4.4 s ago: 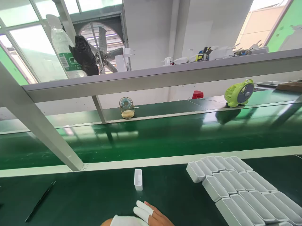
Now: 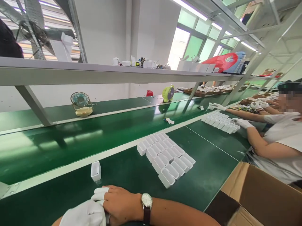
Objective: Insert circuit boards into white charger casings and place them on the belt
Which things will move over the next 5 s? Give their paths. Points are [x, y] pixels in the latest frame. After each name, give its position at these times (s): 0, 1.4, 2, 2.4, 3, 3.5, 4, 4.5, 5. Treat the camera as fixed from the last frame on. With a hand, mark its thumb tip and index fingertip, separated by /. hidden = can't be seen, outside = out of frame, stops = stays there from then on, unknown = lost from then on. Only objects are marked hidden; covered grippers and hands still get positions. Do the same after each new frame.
white charger casing: [96, 171] [96, 171] [96, 171] [96, 171] [90, 191] [94, 199] stops
circuit board with plug cap: [169, 121] [154, 124] [136, 119] outside outside outside outside outside [52, 221]
right hand: [103, 218]/[102, 207] [157, 125]/[159, 123] [140, 120]/[140, 117] [120, 200]/[112, 206] [113, 185]/[103, 175] [111, 198]/[99, 188] stops

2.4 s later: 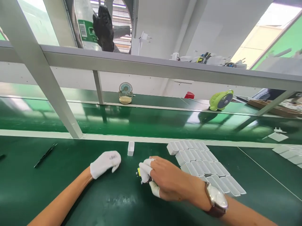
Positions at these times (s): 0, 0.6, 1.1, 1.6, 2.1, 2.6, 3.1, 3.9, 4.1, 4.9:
white charger casing: [131, 149] [126, 160] [128, 167] [129, 168] [129, 168] [128, 168] [128, 168] [128, 167] [130, 169] [127, 164]
circuit board with plug cap: [143, 174] [136, 163] [130, 166] [130, 165] [129, 164] [130, 164] [130, 163] [129, 161] [130, 164] [121, 156]
left hand: [123, 161]/[121, 163] [129, 167]/[129, 152] [133, 172]/[133, 156] [133, 171]/[133, 157] [133, 171]/[133, 157] [133, 171]/[133, 158] [134, 172]/[133, 158] [134, 171]/[133, 157] [134, 173]/[134, 158] [126, 158]/[129, 153]
right hand: [155, 178]/[148, 178] [148, 164]/[142, 153] [144, 173]/[139, 160] [144, 173]/[138, 159] [142, 173]/[137, 159] [142, 174]/[137, 160] [143, 173]/[137, 159] [141, 172]/[137, 157] [139, 172]/[134, 157] [132, 170]/[125, 163]

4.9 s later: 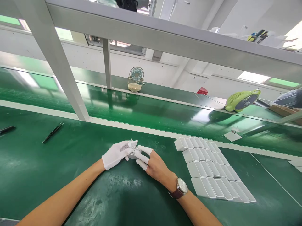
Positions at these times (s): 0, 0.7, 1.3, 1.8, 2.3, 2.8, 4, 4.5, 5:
white charger casing: [134, 153] [135, 154] [141, 151] [141, 150] [145, 151] [139, 151] hidden [144, 108] [144, 108]
white charger with plug: [233, 135] [233, 135] [233, 135] [233, 135] [233, 135] [233, 135] [233, 135] [233, 135] [184, 122]
left hand: [134, 147]/[137, 143] [131, 144]/[130, 134] [132, 142]/[132, 139] [130, 142]/[130, 140] [136, 157]/[136, 140] [138, 158]/[137, 143] unknown
right hand: [139, 160]/[132, 153] [138, 158]/[131, 151] [136, 160]/[130, 151] [135, 160]/[131, 150] [143, 148]/[139, 144] [142, 148]/[136, 147] [136, 165]/[133, 160] [136, 167]/[133, 161] [137, 165]/[134, 163]

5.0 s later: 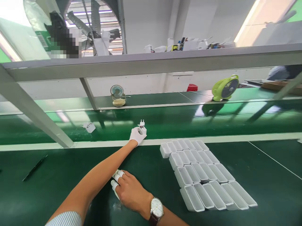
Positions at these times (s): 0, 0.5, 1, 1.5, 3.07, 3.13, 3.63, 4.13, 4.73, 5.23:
white charger with plug: [142, 129] [97, 136] stops
left hand: [146, 133]/[143, 130] [111, 146]/[111, 145] [78, 166]/[79, 163] [102, 159]/[107, 158] [109, 210]/[119, 181] [109, 210]/[119, 181] [113, 196]/[117, 182] [110, 192]/[114, 182] [101, 182]/[109, 181] [100, 171]/[102, 161]
right hand: [115, 185]/[114, 183] [115, 187]/[109, 183] [109, 195]/[107, 183] [86, 222]/[88, 209] [100, 206]/[103, 209] [100, 206]/[103, 209] [103, 204]/[107, 198] [109, 195]/[111, 192] [112, 188]/[111, 191] [105, 193]/[105, 177]

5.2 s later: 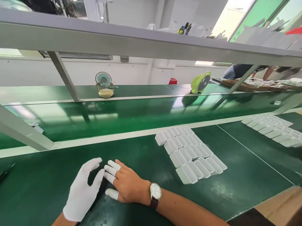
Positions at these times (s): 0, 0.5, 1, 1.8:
left hand: [99, 171]/[99, 159] [104, 174]/[109, 169] [103, 172]/[108, 162] [103, 171]/[110, 171]
right hand: [107, 192]/[104, 175] [106, 192]/[107, 172] [105, 200]/[109, 189] [105, 206]/[107, 200]

